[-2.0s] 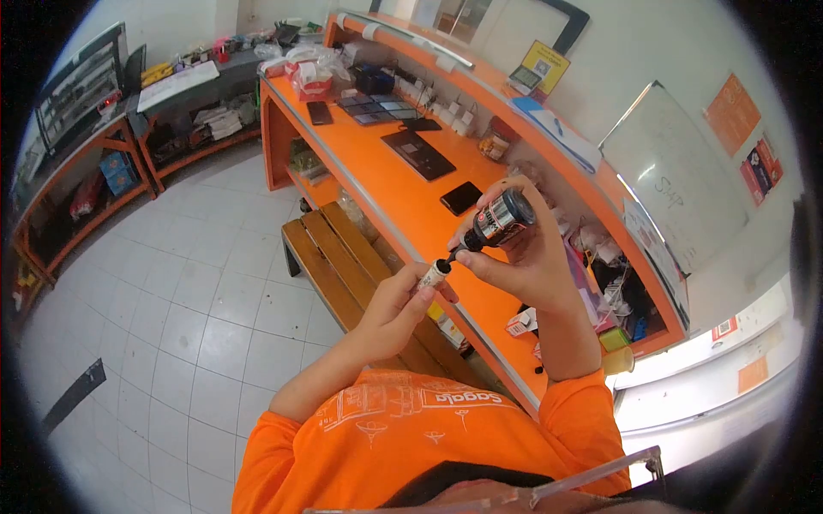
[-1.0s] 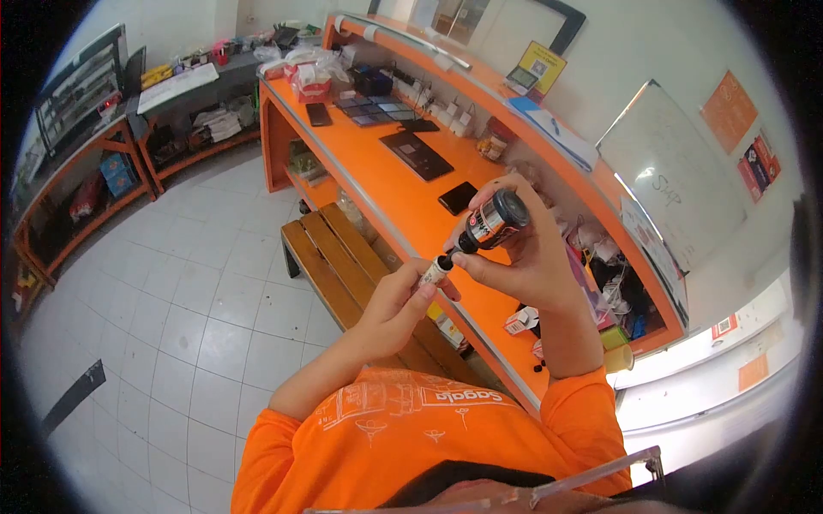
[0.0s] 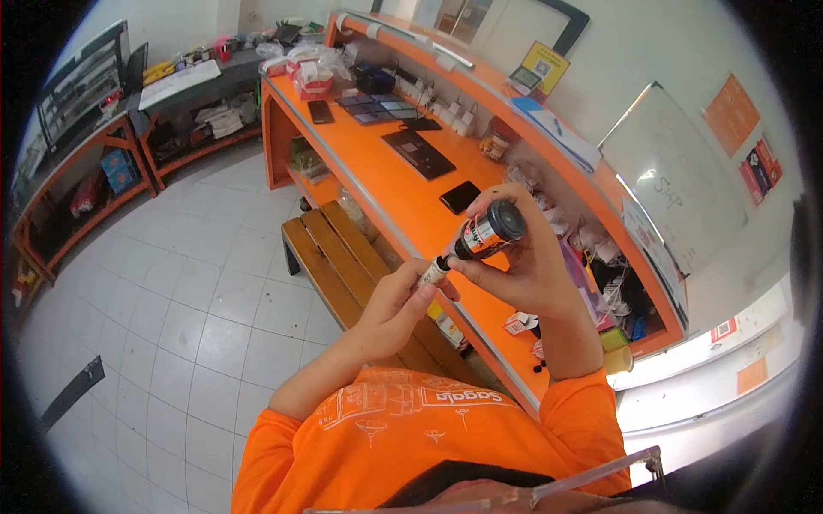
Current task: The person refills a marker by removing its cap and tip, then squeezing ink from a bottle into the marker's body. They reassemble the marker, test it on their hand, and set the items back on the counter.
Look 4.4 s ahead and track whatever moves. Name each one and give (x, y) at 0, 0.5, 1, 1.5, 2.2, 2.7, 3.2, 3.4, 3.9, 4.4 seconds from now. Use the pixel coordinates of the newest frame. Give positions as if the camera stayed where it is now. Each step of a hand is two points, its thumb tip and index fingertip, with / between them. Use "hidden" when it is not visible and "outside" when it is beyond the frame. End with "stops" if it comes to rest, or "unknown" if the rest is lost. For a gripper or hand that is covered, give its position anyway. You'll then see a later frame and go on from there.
black ink bottle: (487, 230) (486, 214) (483, 217) (482, 220) (489, 209) (491, 193) (494, 183) (489, 179) (492, 178) (488, 187)
white marker body: (432, 275) (433, 277) (430, 280) (427, 282) (432, 281) (429, 269) (429, 262) stops
left hand: (431, 287)/(446, 279) (432, 289)/(446, 283) (430, 291)/(446, 282) (427, 288)/(444, 278) (431, 289)/(448, 273) (429, 279)/(445, 271) (427, 270)/(445, 267) (427, 267)/(445, 263) (430, 263)/(445, 258) (428, 264)/(446, 253)
right hand: (457, 267)/(475, 211) (456, 271)/(475, 193) (443, 272)/(477, 197) (440, 264)/(481, 196) (444, 256)/(485, 187) (442, 241)/(484, 169) (445, 224)/(491, 161) (442, 223)/(488, 158) (443, 220)/(491, 160) (443, 228)/(484, 168)

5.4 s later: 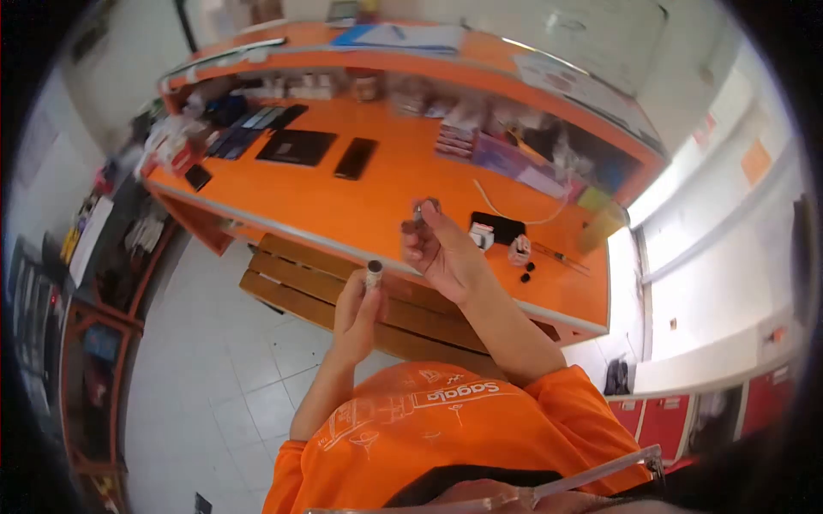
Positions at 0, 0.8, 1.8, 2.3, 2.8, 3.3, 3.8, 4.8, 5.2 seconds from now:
black ink bottle: (422, 220) (557, 289) (558, 276) stops
white marker body: (373, 278) (480, 268) (480, 236) (485, 228) (468, 229) (445, 244) (430, 254) (495, 265) (501, 259)
black marker tip: hidden (550, 250) (550, 250) (550, 250) (550, 250) (550, 250) (550, 250) (536, 246) (530, 241)
black marker cap: hidden (563, 252) (563, 252) (563, 252) (563, 252) (563, 252) (563, 252) (543, 247) (535, 242)
left hand: (378, 286)/(392, 278) (481, 273)/(489, 275) (480, 241)/(490, 244) (484, 233)/(495, 237) (466, 232)/(476, 237) (445, 250)/(454, 250) (441, 258)/(444, 250) (494, 272)/(498, 261) (500, 266)/(507, 255)
right hand: (435, 205)/(417, 203) (547, 299)/(557, 280) (649, 232)/(614, 195) (567, 257)/(558, 255) (531, 269)/(538, 261) (576, 255)/(576, 247) (572, 241)/(573, 232) (552, 256)/(550, 242) (551, 255)/(542, 241)

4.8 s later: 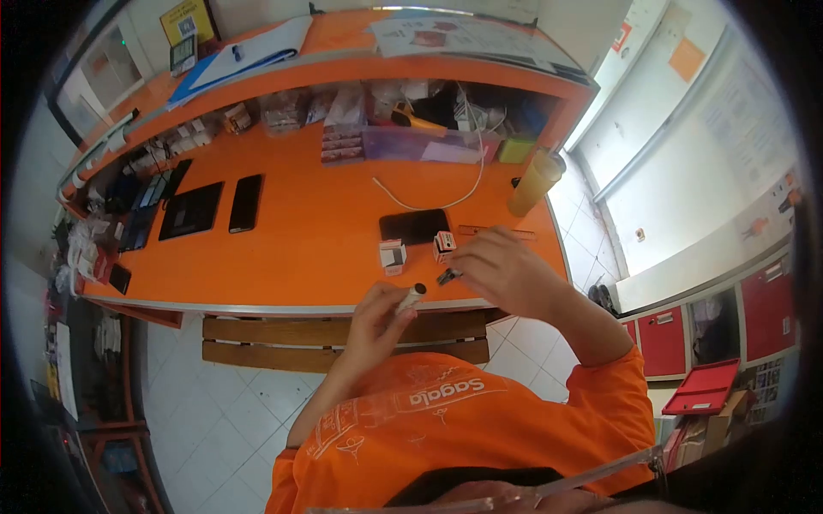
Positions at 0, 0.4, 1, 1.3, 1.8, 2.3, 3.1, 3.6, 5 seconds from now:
white marker body: (409, 301) (413, 293) (442, 315) (439, 320) (429, 327) (338, 299) (383, 305) (395, 307) (370, 307)
black marker tip: (445, 278) (432, 282) hidden hidden hidden hidden (437, 305) (438, 304) (415, 300)
black marker cap: (457, 271) (441, 277) hidden hidden hidden (400, 311) (461, 302) (533, 267) (530, 276)
left hand: (410, 310)/(410, 296) (414, 302)/(418, 286) (439, 327)/(442, 306) (434, 332)/(434, 315) (424, 340)/(421, 323) (332, 299)/(331, 285) (381, 300)/(389, 293) (391, 303)/(396, 297) (365, 303)/(375, 295)
right hand: (471, 276)/(463, 262) (466, 286)/(450, 273) (441, 239)/(415, 260) (444, 237)/(418, 268) (443, 237)/(414, 272) (386, 315)/(380, 318) (451, 315)/(450, 299) (525, 264)/(530, 256) (493, 269)/(508, 259)

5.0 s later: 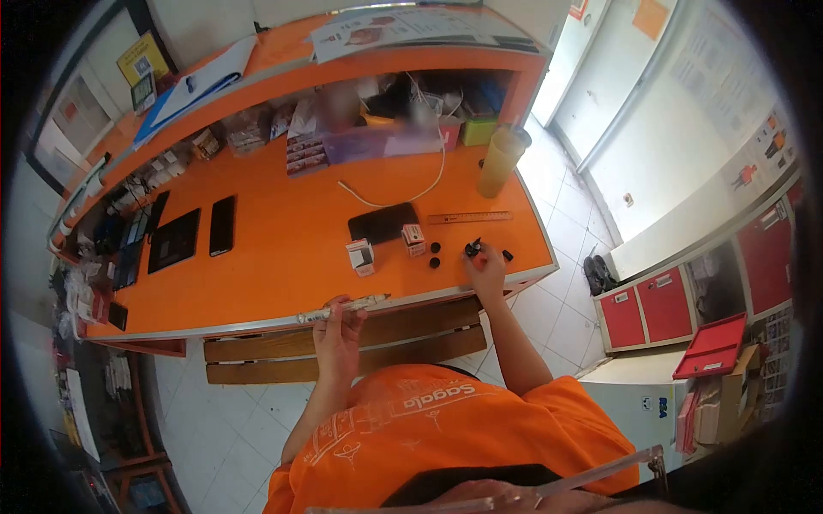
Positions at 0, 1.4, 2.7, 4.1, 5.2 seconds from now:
black ink bottle: (472, 249) (343, 288) (304, 310) hidden hidden
white marker body: (337, 310) (261, 318) (258, 317) (246, 308) (242, 310)
black marker tip: (382, 297) (321, 299) (317, 300) (300, 292) hidden
left hand: (332, 306)/(341, 297) (255, 317)/(267, 298) (249, 316)/(264, 299) (237, 309)/(253, 292) (236, 309)/(250, 294)
right hand: (468, 254)/(481, 242) (345, 301)/(330, 284) (313, 292)/(314, 291) (296, 290)/(288, 278) (283, 293)/(280, 289)

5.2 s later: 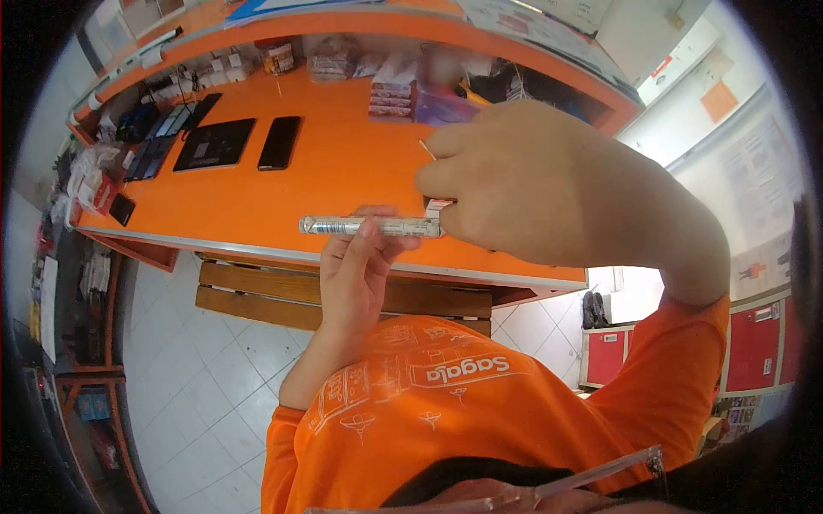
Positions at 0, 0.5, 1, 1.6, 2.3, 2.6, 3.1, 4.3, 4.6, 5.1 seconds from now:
left hand: (362, 222)/(386, 210) (360, 222)/(386, 209) (355, 221)/(387, 210) (336, 211)/(372, 202) (336, 211)/(368, 200) (338, 212)/(368, 201) (338, 216)/(369, 205) (352, 230)/(379, 209) (357, 242)/(375, 214) (365, 243)/(374, 214)
right hand: (481, 219)/(474, 213) (481, 218)/(473, 213) (479, 212)/(470, 205) (479, 196)/(468, 186) (475, 183)/(476, 177) (475, 190)/(480, 186) (481, 201)/(486, 197) (493, 203)/(483, 200) (492, 211)/(482, 203) (489, 218)/(486, 214)

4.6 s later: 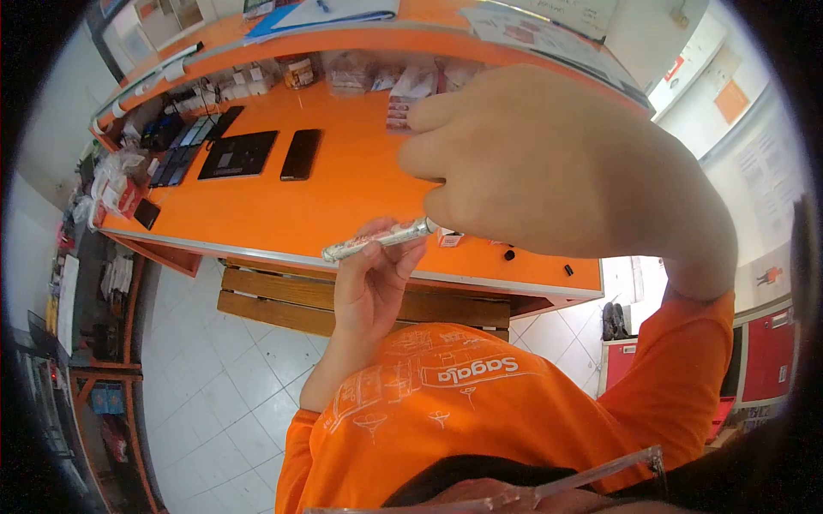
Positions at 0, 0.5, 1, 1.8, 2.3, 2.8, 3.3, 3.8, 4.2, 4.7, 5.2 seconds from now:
white marker body: (378, 240) (378, 241) (382, 237) (382, 253) (375, 254) (366, 250) (364, 247) stops
left hand: (366, 246)/(383, 221) (374, 247)/(383, 220) (380, 244)/(384, 219) (393, 266)/(379, 262) (388, 267)/(373, 263) (384, 262)/(366, 255) (381, 259)/(362, 253) (382, 262)/(364, 254) (381, 262)/(364, 253) (372, 252)/(366, 239) (368, 251)/(366, 235)
right hand: (475, 212)/(468, 206) (476, 220)/(474, 217) (479, 212)/(476, 209) (480, 206)/(475, 203) (449, 213)/(444, 206) (449, 213)/(460, 214) (449, 208)/(453, 207) (438, 209)/(450, 212) (448, 208)/(458, 208) (443, 203)/(451, 202) (439, 205)/(449, 201)

